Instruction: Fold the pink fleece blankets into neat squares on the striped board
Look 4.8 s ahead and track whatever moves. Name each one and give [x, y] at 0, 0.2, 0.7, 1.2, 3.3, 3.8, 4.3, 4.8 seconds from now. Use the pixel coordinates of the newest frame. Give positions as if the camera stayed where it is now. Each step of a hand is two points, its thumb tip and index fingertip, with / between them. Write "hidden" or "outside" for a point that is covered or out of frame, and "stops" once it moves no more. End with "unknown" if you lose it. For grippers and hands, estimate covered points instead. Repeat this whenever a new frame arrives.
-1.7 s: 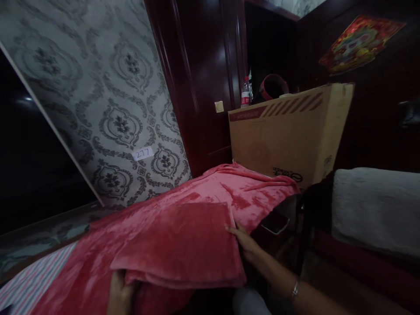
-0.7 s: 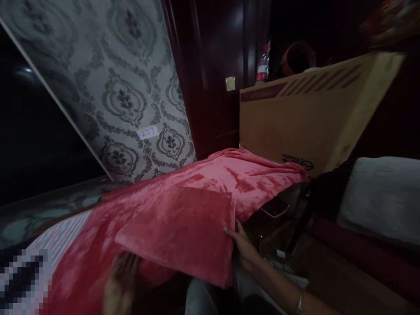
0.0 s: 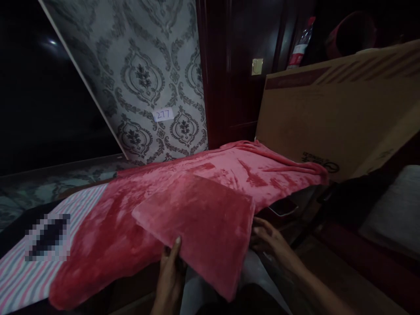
folded pink fleece blanket: [198, 227] [199, 226] [197, 226] [192, 232] outside outside outside outside
left hand: [180, 237]/[175, 231] [180, 237]/[175, 231] [178, 234]/[173, 228] [162, 228]/[157, 219] outside outside outside outside
right hand: [254, 227]/[250, 219] [258, 198]/[256, 195] [211, 182]/[211, 184] [212, 189]/[211, 184] unknown

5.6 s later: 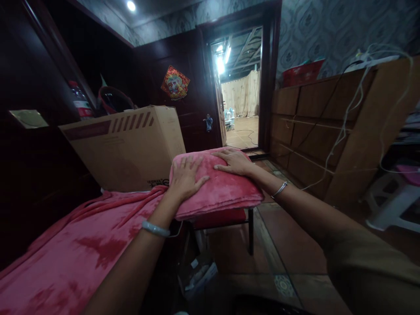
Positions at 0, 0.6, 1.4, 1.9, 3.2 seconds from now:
left hand: [207, 175]/[200, 159] [247, 200]/[253, 187] [222, 187]/[222, 180] [177, 194]/[173, 189] [170, 220]/[168, 215]
right hand: [212, 168]/[210, 154] [214, 159]/[209, 152] [213, 160]/[210, 152] [215, 165]/[211, 152] [201, 201]/[188, 185]

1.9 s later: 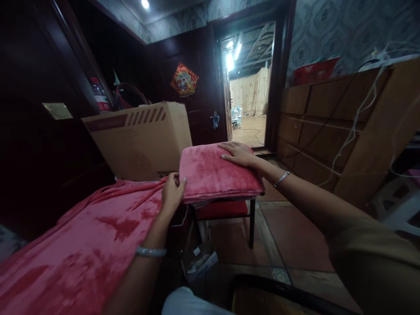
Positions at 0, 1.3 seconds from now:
left hand: [185, 180]/[182, 176] [179, 200]/[177, 198]
right hand: [220, 156]/[217, 145] [207, 186]/[196, 172]

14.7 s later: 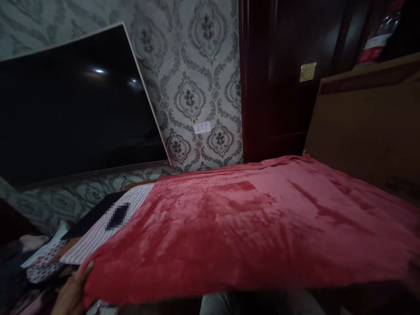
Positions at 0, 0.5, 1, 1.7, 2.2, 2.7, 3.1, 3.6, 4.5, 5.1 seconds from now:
large unfolded pink fleece blanket: hidden [246, 227] [245, 211] [238, 204] [238, 204] [238, 204] [238, 204] [240, 201] [247, 200] [241, 203]

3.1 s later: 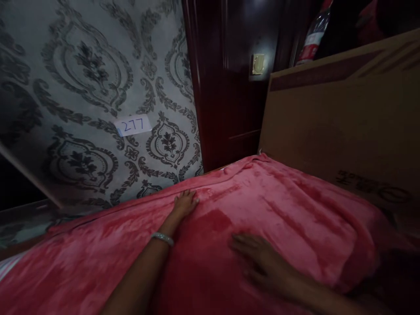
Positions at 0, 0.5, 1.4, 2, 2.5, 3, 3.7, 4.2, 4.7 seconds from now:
large unfolded pink fleece blanket: [203, 236] [206, 230] [214, 224] [207, 227] [208, 226] [206, 226] [214, 217] [217, 213] [218, 215]
left hand: [196, 200]/[195, 192] [195, 193]/[188, 182] [192, 193]/[190, 186] [194, 192]/[190, 186] [193, 193]/[190, 187] [193, 193]/[189, 187] [193, 189]/[190, 185] [194, 187]/[190, 184] [210, 199]/[210, 194]
right hand: [243, 261]/[229, 240] [227, 172]/[221, 164] [267, 159]/[267, 153] [266, 158]/[265, 156] [260, 153]/[260, 152] [263, 153]/[260, 150] [315, 171]/[317, 172] [327, 176]/[335, 184] [377, 185]/[379, 187]

